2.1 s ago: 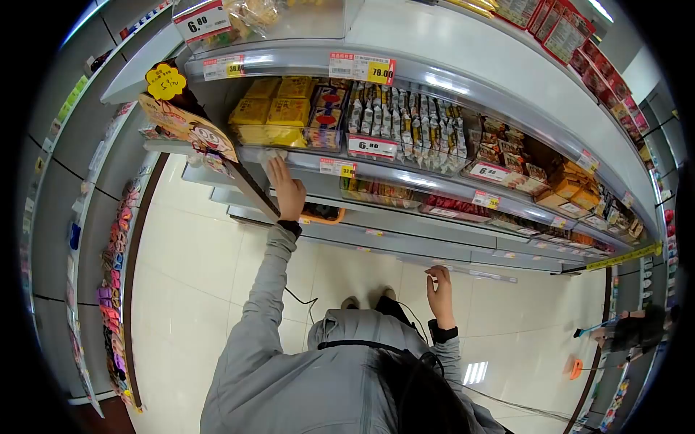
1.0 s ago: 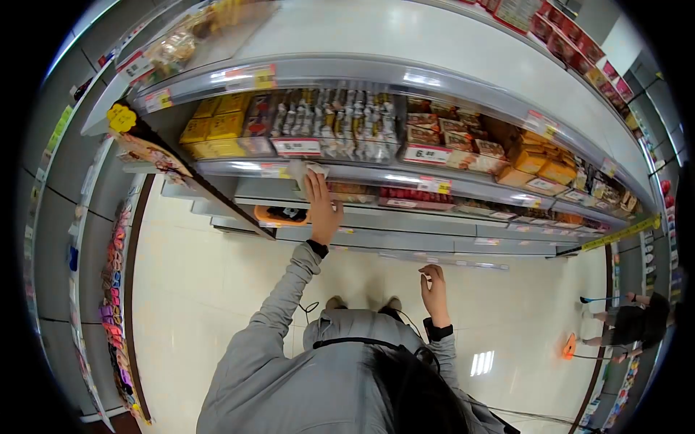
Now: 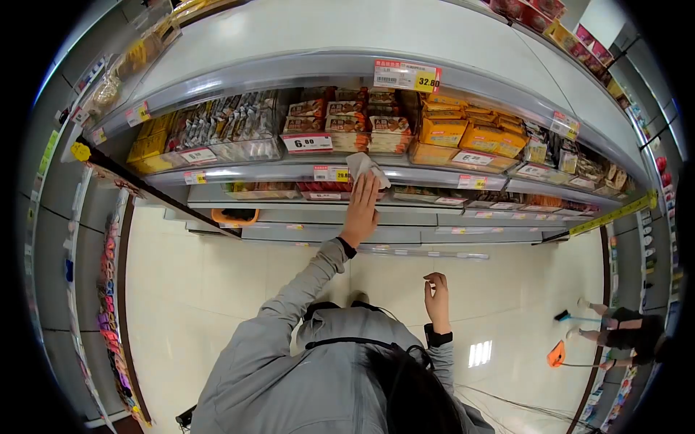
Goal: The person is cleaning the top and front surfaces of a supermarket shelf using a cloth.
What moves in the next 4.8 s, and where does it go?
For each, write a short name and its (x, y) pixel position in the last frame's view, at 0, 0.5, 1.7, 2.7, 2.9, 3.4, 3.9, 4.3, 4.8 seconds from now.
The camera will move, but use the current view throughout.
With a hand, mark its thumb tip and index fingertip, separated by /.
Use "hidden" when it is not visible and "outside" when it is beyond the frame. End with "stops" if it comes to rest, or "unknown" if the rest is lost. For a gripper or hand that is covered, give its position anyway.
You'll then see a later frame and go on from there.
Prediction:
small white cleaning cloth: (366, 169) (345, 168) (423, 176) (497, 183) (497, 182) (517, 187) (533, 190) (537, 190) (555, 194)
left hand: (371, 206)/(373, 176) (356, 204)/(357, 174) (412, 203)/(432, 182) (487, 198)/(505, 187) (486, 194)/(505, 185) (509, 202)/(524, 189) (525, 205)/(542, 192) (529, 201)/(546, 193) (551, 206)/(563, 194)
right hand: (428, 281)/(427, 275) (435, 279)/(434, 273) (445, 290)/(446, 284) (519, 308)/(520, 304) (524, 312)/(524, 308) (532, 313)/(532, 308) (543, 284)/(543, 280) (546, 267)/(546, 262) (563, 275)/(563, 271)

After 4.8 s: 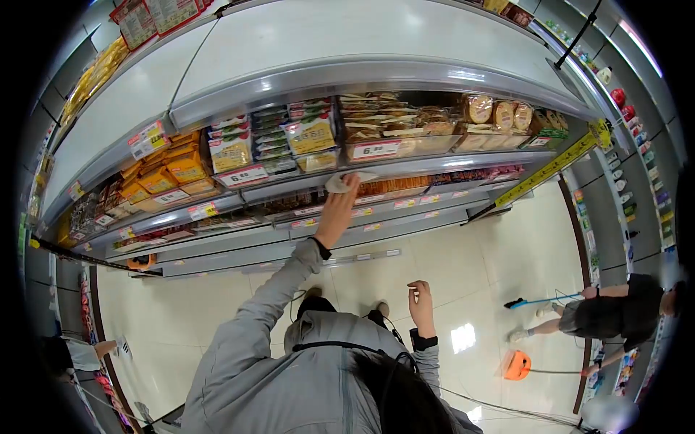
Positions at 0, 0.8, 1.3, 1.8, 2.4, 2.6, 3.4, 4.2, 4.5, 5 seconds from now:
small white cleaning cloth: (345, 181) (384, 178) (321, 190) (376, 174) (374, 171) (367, 173) (415, 166) (418, 170) (390, 173) (428, 167)
left hand: (346, 199)/(358, 177) (384, 194)/(394, 169) (334, 207)/(340, 181) (384, 198)/(392, 171) (365, 190)/(364, 170) (350, 204)/(349, 185) (298, 268)/(297, 256) (305, 270)/(306, 262) (313, 261)/(312, 252) (312, 271)/(312, 264)
right hand: (413, 288)/(411, 283) (468, 287)/(467, 283) (460, 260)/(458, 255) (443, 237)/(441, 231) (378, 186)/(379, 169) (372, 185)/(373, 169) (416, 173)/(420, 162) (418, 169)/(422, 163) (396, 176)/(395, 166) (428, 168)/(431, 161)

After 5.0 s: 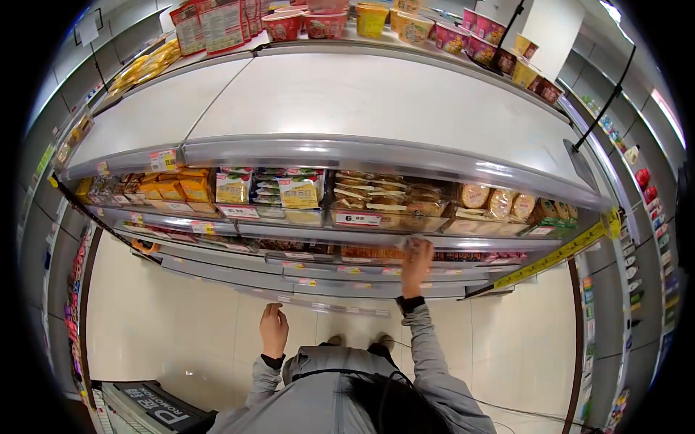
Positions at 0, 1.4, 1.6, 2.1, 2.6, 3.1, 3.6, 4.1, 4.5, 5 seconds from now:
small white cleaning cloth: (410, 244) (520, 245) (491, 249) (521, 246) (514, 249) (513, 250) (556, 241) (508, 247) (454, 251) (427, 249)
left hand: (279, 310)/(280, 304) (390, 314)/(391, 307) (399, 316)/(400, 309) (400, 318)/(400, 312) (413, 317)/(414, 310) (423, 314)/(425, 307) (425, 312)/(427, 305) (417, 323)/(418, 316) (395, 339)/(394, 333) (318, 356)/(316, 350)
right hand: (411, 245)/(415, 238) (519, 247)/(527, 240) (493, 252)/(497, 244) (520, 248)/(523, 242) (516, 252)/(519, 243) (514, 255)/(518, 246) (553, 241)/(557, 239) (507, 250)/(512, 244) (456, 256)/(459, 248) (427, 256)/(427, 242)

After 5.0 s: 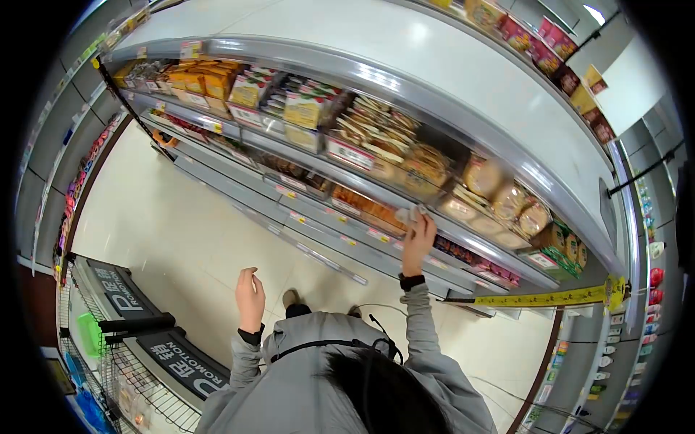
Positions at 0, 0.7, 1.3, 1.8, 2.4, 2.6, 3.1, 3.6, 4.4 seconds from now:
small white cleaning cloth: (409, 215) (313, 170) (329, 177) (421, 218) (358, 199) (394, 209) (403, 206) (415, 217) (395, 205)
left hand: (254, 274)/(255, 267) (189, 247)/(191, 242) (203, 244)/(205, 240) (227, 234)/(229, 230) (226, 255)/(228, 251) (216, 268)/(217, 263) (229, 247)/(230, 243) (226, 240)/(229, 236) (242, 240)/(245, 237)
right hand: (407, 222)/(412, 206) (319, 178)/(320, 163) (335, 184)/(335, 171) (421, 222)/(429, 217) (359, 203)/(363, 192) (394, 212)/(401, 201) (403, 214)/(409, 204) (418, 222)/(425, 213) (399, 212)/(405, 205)

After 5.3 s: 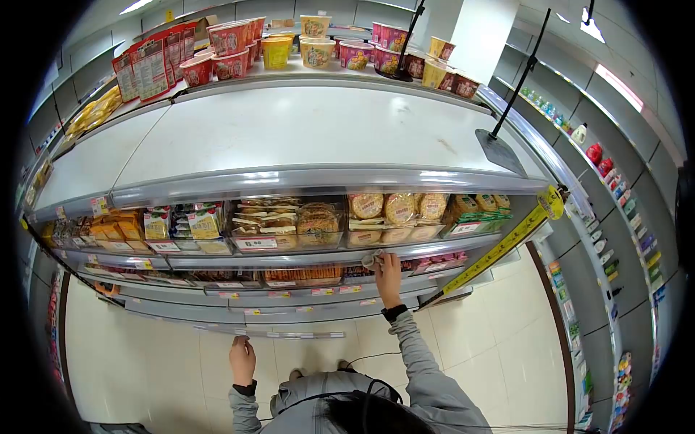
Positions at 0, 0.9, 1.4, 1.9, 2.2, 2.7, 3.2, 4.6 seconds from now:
small white cleaning cloth: (372, 260) (429, 253) (434, 255) (483, 221) (490, 216) (478, 155) (480, 150) (427, 135)
left hand: (246, 340)/(247, 336) (282, 349)/(283, 345) (301, 333)/(301, 329) (297, 334)/(298, 331) (298, 335)/(298, 331) (289, 342)/(290, 339) (287, 340)/(288, 337) (273, 328)/(273, 326)
right hand: (377, 262)/(381, 254) (432, 254)/(435, 249) (438, 253)/(440, 247) (493, 226)/(487, 218) (501, 216)/(501, 214) (484, 143)/(485, 142) (496, 138)/(489, 133) (438, 142)/(427, 135)

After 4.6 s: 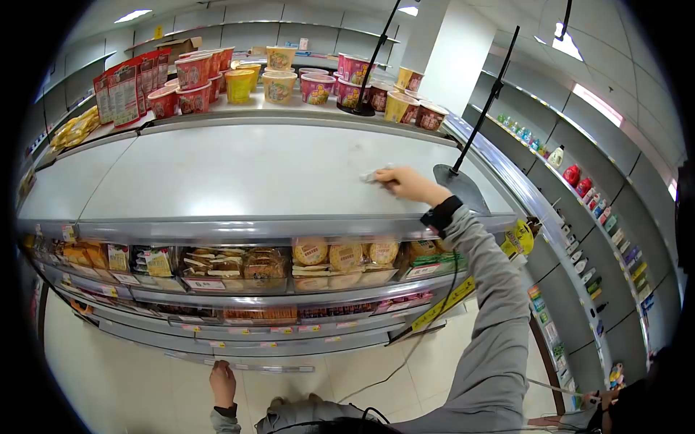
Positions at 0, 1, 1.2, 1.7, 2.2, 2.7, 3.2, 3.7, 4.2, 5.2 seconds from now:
small white cleaning cloth: (374, 177) (363, 190) (332, 195) (398, 201) (427, 200) (311, 191) (417, 189) (329, 182) (389, 169) (245, 189)
left hand: (226, 365)/(227, 363) (222, 359)/(223, 356) (223, 356)/(224, 353) (211, 361)/(212, 358) (215, 358)/(216, 356) (207, 361)/(208, 357) (199, 359)/(199, 356) (202, 356)/(204, 352) (197, 351)/(197, 348) (198, 353)/(199, 350)
right hand: (386, 184)/(374, 177) (382, 196)/(357, 187) (348, 198)/(335, 189) (404, 203)/(404, 200) (437, 202)/(426, 195) (325, 191)/(317, 186) (420, 183)/(422, 184) (341, 181)/(336, 184) (388, 172)/(389, 169) (252, 200)/(235, 190)

